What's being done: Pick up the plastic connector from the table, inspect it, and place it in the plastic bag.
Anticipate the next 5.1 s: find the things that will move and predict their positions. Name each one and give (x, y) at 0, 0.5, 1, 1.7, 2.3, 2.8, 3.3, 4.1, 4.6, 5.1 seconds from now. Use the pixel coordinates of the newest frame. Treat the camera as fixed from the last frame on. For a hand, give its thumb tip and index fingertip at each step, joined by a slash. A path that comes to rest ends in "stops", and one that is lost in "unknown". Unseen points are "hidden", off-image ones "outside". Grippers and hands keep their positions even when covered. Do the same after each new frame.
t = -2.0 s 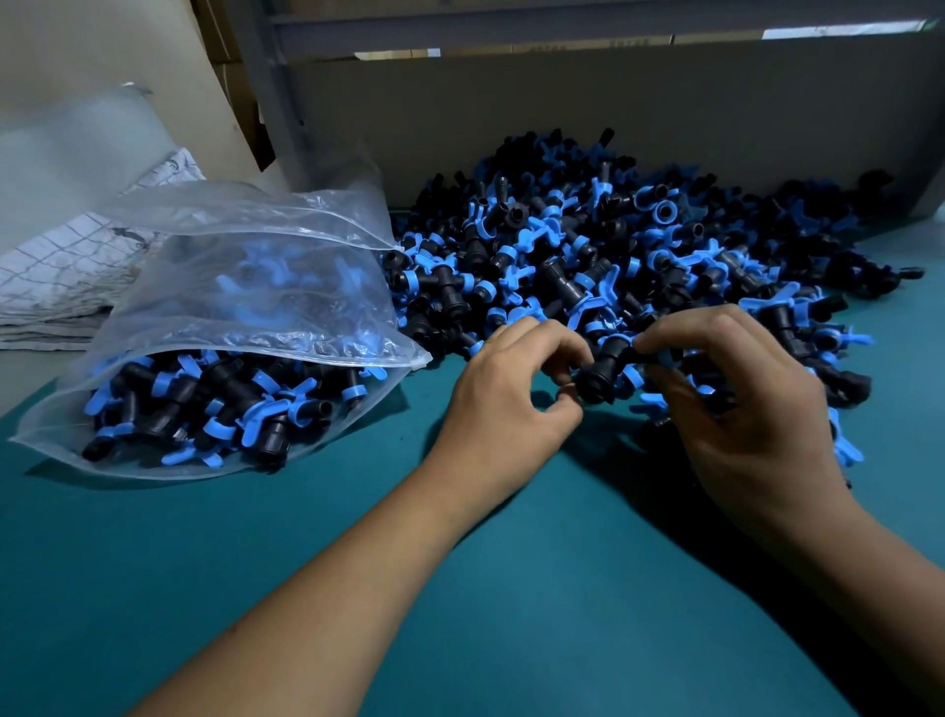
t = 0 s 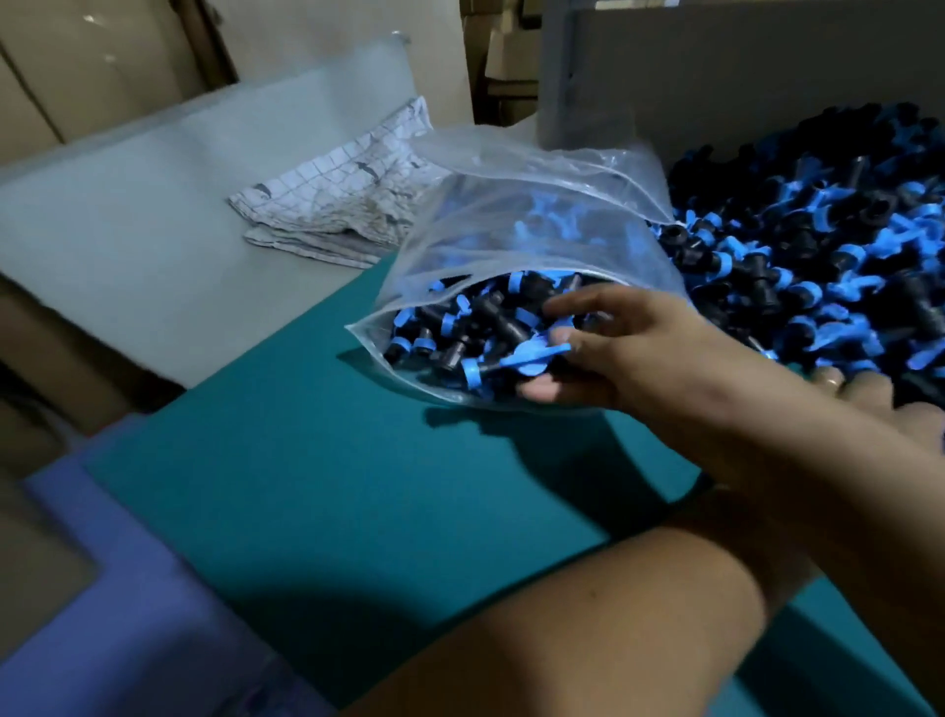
black connector with blue handle: (520, 362) (529, 300) hidden hidden hidden hidden hidden hidden hidden hidden
right hand: (555, 337)/(541, 326) (573, 298)/(557, 275) outside outside outside outside outside outside outside outside

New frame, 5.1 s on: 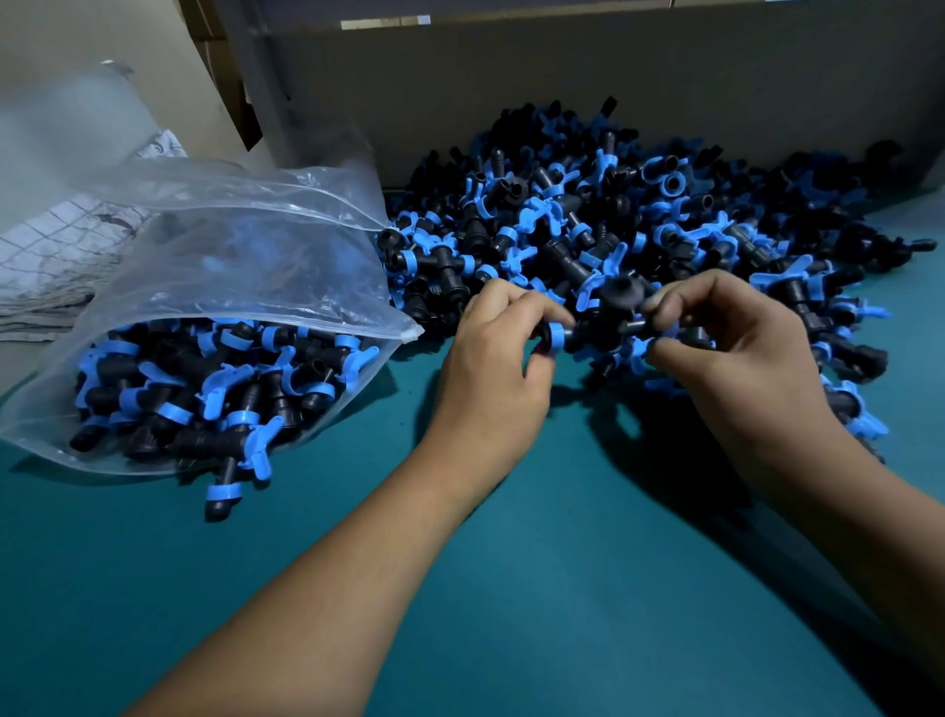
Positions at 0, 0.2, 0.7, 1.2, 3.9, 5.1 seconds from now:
black connector with blue handle: (610, 322) (606, 343) (624, 344) (609, 330) hidden hidden
left hand: (534, 350)/(565, 330) (526, 347)/(565, 347) (585, 348)/(585, 340) (571, 351)/(562, 361) (514, 332)/(511, 292) (578, 357)/(559, 358)
right hand: (646, 353)/(658, 332) (646, 355)/(653, 340) (659, 351)/(668, 340) (632, 349)/(640, 330) (540, 377)/(532, 325) (631, 367)/(604, 327)

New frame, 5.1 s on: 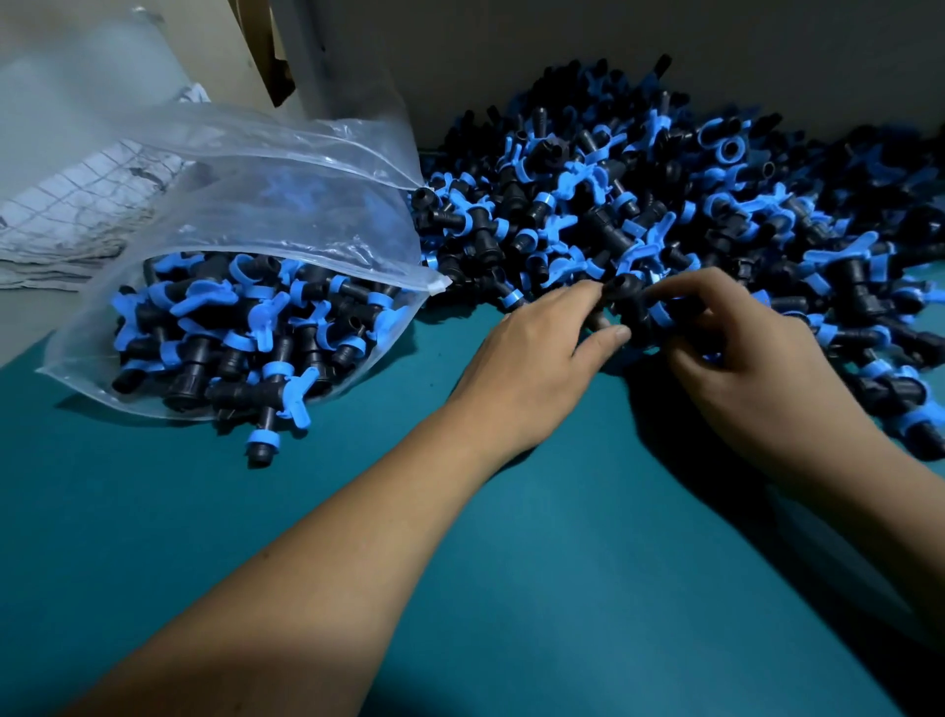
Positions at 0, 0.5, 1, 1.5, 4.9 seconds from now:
black connector with blue handle: (631, 303) (607, 299) (610, 299) (637, 303) hidden
left hand: (617, 327)/(596, 328) (573, 271)/(566, 299) (572, 272)/(568, 299) (598, 318)/(593, 297) (581, 303)/(576, 315)
right hand: (672, 341)/(647, 297) (669, 298)/(659, 317) (674, 298)/(660, 310) (701, 292)/(703, 285) unknown

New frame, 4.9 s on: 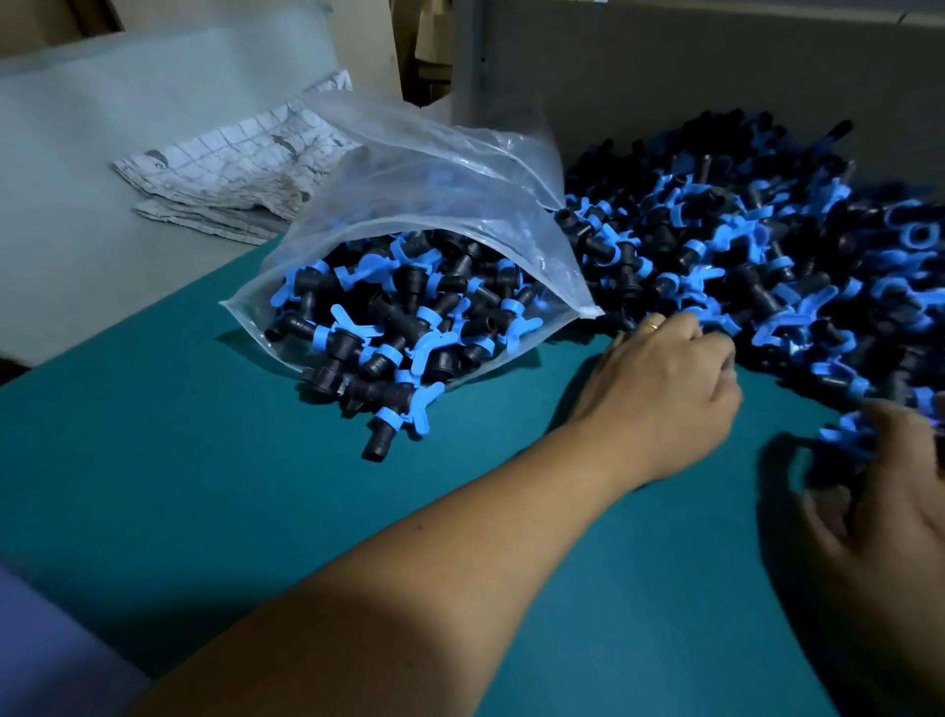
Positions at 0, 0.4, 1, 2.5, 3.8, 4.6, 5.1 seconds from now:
black connector with blue handle: hidden (767, 446) (791, 421) (813, 391) (819, 388) (814, 391) (817, 377)
left hand: (722, 359)/(710, 369) (732, 390)/(722, 398) (750, 427)/(786, 399) (756, 385)/(778, 367) (769, 349)/(760, 361) (753, 343)/(704, 407) (814, 389)/(807, 340)

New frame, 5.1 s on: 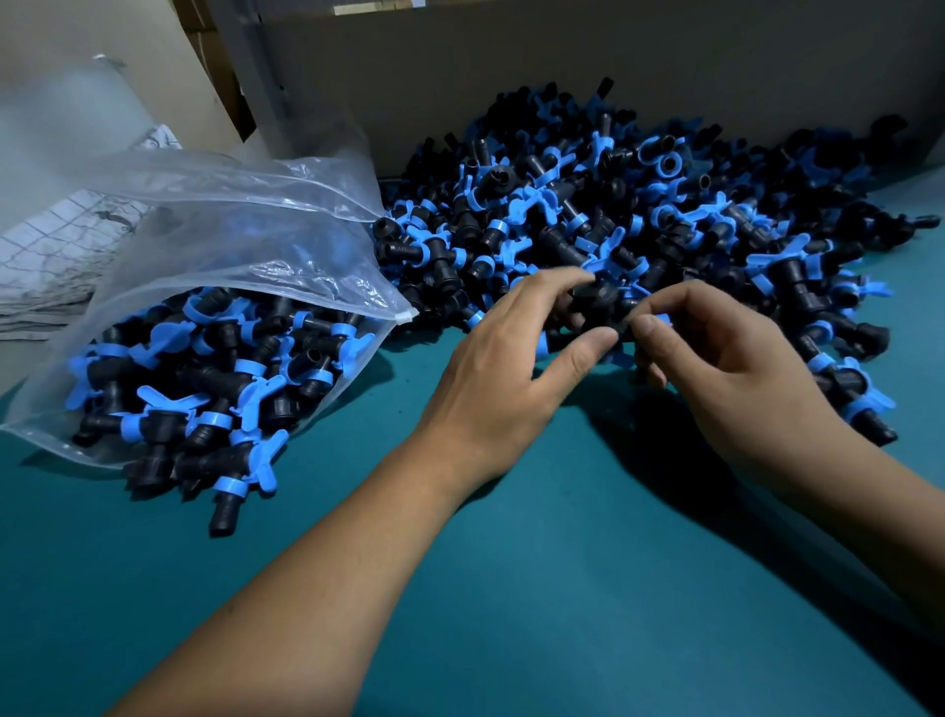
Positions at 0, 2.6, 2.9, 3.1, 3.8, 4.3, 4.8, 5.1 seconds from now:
black connector with blue handle: hidden hidden (699, 430) (699, 430) (607, 376) (587, 366) (617, 339) (614, 339)

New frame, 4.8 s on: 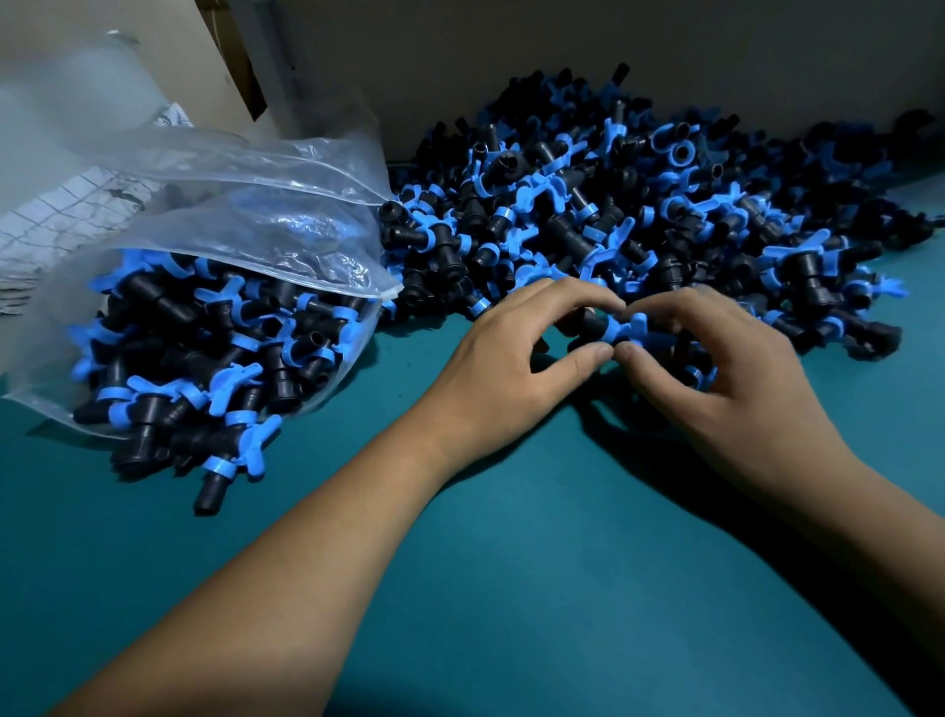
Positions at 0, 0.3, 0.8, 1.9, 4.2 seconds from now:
black connector with blue handle: (620, 330) (617, 329) (589, 312) (609, 312) hidden
left hand: (600, 345)/(609, 307) (578, 347)/(575, 322) (531, 326)/(531, 304) (562, 334)/(556, 309) unknown
right hand: (623, 349)/(621, 330) (614, 352)/(616, 317) (634, 337)/(641, 313) (650, 330)/(662, 301) unknown

